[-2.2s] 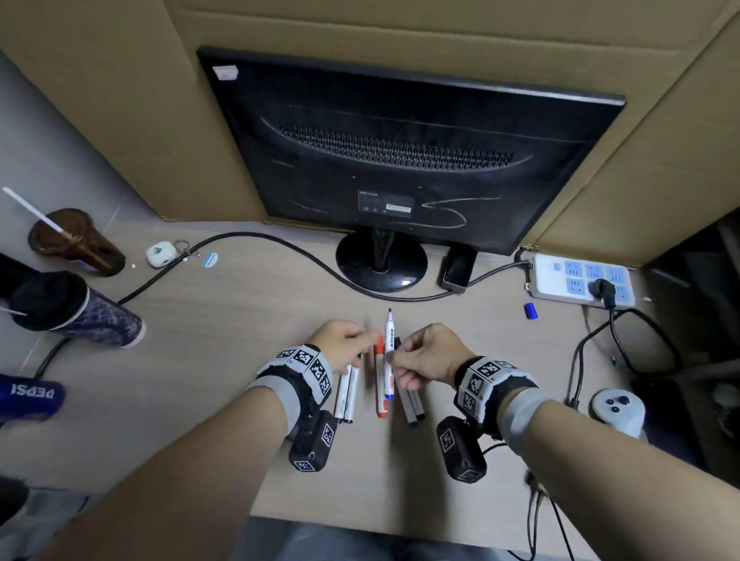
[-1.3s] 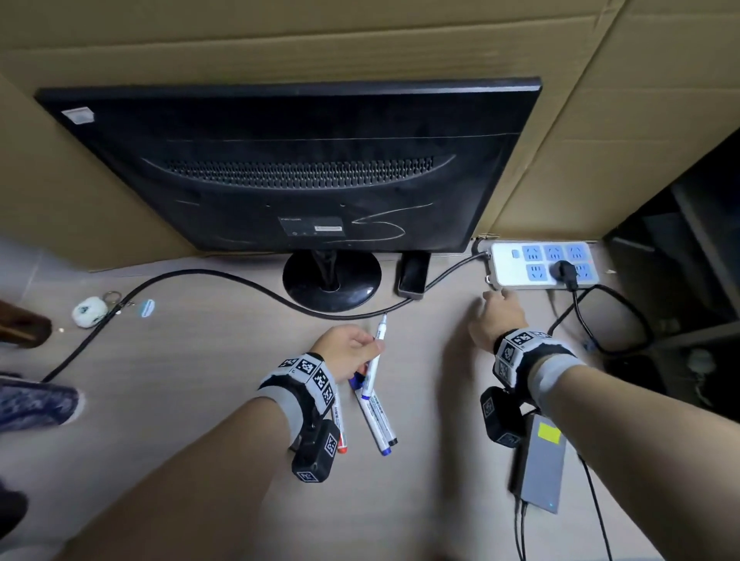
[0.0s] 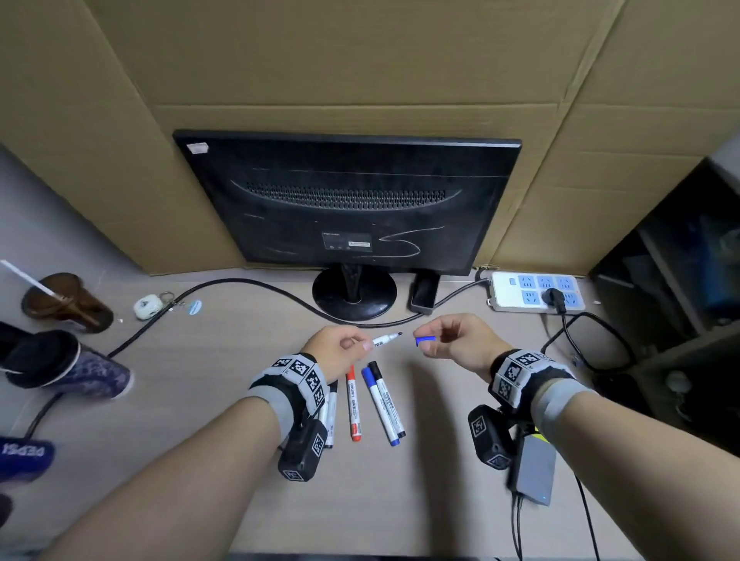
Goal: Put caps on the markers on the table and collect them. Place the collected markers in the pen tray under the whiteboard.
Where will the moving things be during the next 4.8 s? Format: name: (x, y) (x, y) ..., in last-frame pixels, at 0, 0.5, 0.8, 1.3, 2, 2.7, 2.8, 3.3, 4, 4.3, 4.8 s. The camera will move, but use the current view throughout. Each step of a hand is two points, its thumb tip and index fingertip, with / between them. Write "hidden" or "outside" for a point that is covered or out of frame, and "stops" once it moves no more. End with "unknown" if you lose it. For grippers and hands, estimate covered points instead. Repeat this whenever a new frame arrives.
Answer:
blue whiteboard marker: (372, 344) (362, 350) (364, 348) (370, 340) (334, 359) (325, 374) (325, 377) (317, 381) (263, 341) (253, 355) (222, 377)
blue marker cap: (424, 339) (407, 343) (397, 345) (387, 340) (343, 342) (329, 357) (328, 361) (319, 362) (243, 324) (238, 352) (199, 388)
red whiteboard marker: (353, 403) (353, 403) (353, 403) (353, 403) (353, 403) (353, 403) (353, 403) (362, 392) (324, 323) (295, 342) (271, 360)
blue whiteboard marker: (380, 407) (380, 407) (380, 407) (380, 407) (380, 407) (380, 407) (378, 405) (374, 411) (338, 340) (309, 351) (286, 360)
black whiteboard marker: (387, 400) (387, 400) (387, 400) (387, 400) (387, 400) (387, 400) (384, 398) (380, 400) (332, 345) (305, 358) (290, 369)
black whiteboard marker: (321, 418) (321, 418) (321, 418) (321, 418) (321, 418) (321, 418) (332, 386) (317, 386) hidden hidden hidden
black whiteboard marker: (331, 414) (331, 414) (331, 414) (331, 414) (331, 414) (331, 414) (335, 410) (321, 399) (237, 357) (227, 380) (204, 421)
left hand: (368, 342)/(371, 346) (361, 348)/(364, 352) (363, 347)/(365, 349) (367, 336)/(369, 351) (341, 363)/(338, 376) (345, 398)/(320, 384) (337, 408)/(321, 392) (330, 404)/(317, 396) (269, 351)/(273, 352) (262, 355)/(265, 357) (231, 375)/(240, 372)
right hand: (424, 350)/(419, 339) (412, 345)/(406, 338) (404, 345)/(397, 339) (395, 335)/(390, 338) (372, 348)/(372, 346) (376, 387)/(396, 396) (364, 393)/(394, 400) (361, 402)/(372, 394) (324, 328)/(330, 325) (292, 339)/(298, 333) (267, 360)/(273, 357)

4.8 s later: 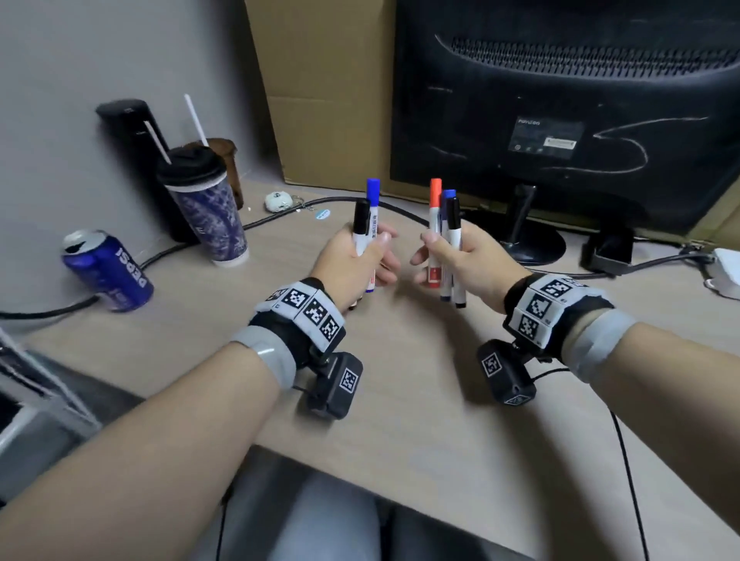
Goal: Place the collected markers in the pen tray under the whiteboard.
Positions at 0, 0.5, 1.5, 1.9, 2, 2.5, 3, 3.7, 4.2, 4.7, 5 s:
blue whiteboard marker: (371, 235) outside hidden hidden hidden hidden hidden hidden hidden hidden hidden
blue marker cap: (372, 192) outside hidden hidden hidden hidden hidden hidden hidden hidden hidden
red whiteboard marker: (435, 232) outside hidden hidden hidden hidden hidden hidden hidden hidden hidden
blue whiteboard marker: (447, 245) (82, 233) hidden hidden hidden hidden hidden hidden hidden hidden hidden
black whiteboard marker: (456, 251) (98, 250) hidden hidden hidden hidden hidden hidden hidden hidden hidden
black whiteboard marker: (360, 245) outside hidden hidden hidden hidden hidden hidden hidden hidden hidden
left hand: (383, 235)/(391, 238) outside unknown
right hand: (427, 235)/(426, 245) outside/(85, 296) unknown

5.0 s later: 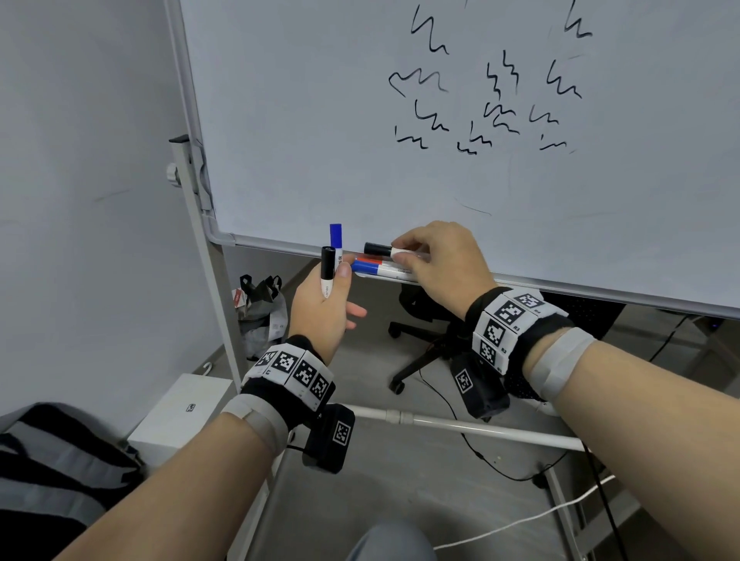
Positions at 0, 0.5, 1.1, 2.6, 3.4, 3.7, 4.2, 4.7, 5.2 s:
blue whiteboard marker: (338, 256) (336, 255) (397, 288) (505, 283) (542, 291) stops
blue marker cap: (335, 236) (332, 234) (393, 234) (468, 279) (477, 282) stops
black whiteboard marker: hidden hidden (365, 317) (426, 342) (549, 234) (515, 278) (503, 283) (516, 284) (516, 284)
black whiteboard marker: (327, 286) (327, 285) (369, 299) (424, 316) (433, 323) (435, 320) (443, 314) (452, 306) (497, 271)
left hand: (342, 261)/(353, 254) (344, 261)/(351, 256) (396, 268)/(407, 273) (448, 286)/(455, 313) (465, 295)/(479, 312) (454, 274)/(446, 306) (444, 289)/(451, 301) (450, 278)/(468, 295) (475, 290)/(503, 315)
right hand: (397, 252)/(394, 245) (389, 256)/(381, 250) (400, 244)/(395, 252) (497, 282)/(490, 277) (526, 220)/(514, 212) (491, 278)/(495, 271) (483, 285)/(479, 283) (493, 268)/(488, 264) (508, 252)/(505, 237)

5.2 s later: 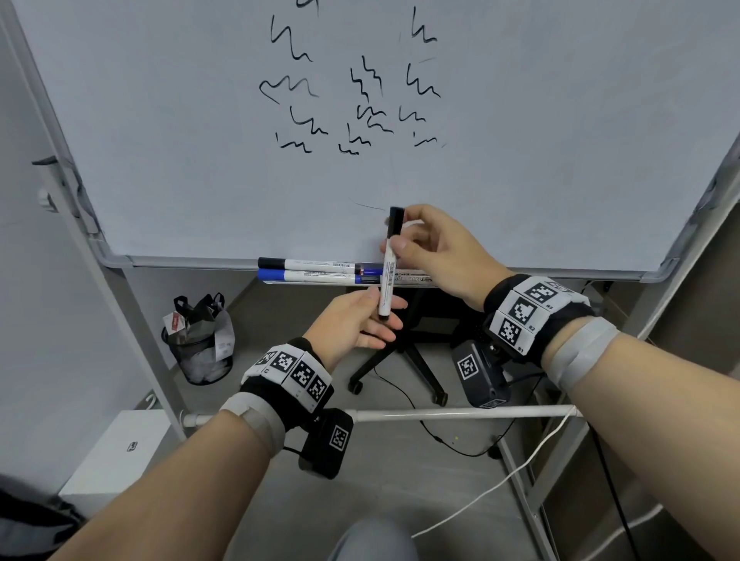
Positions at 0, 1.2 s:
left hand: (374, 283)/(404, 303) (371, 308)/(381, 293)
right hand: (396, 243)/(394, 230) (396, 269)/(386, 259)

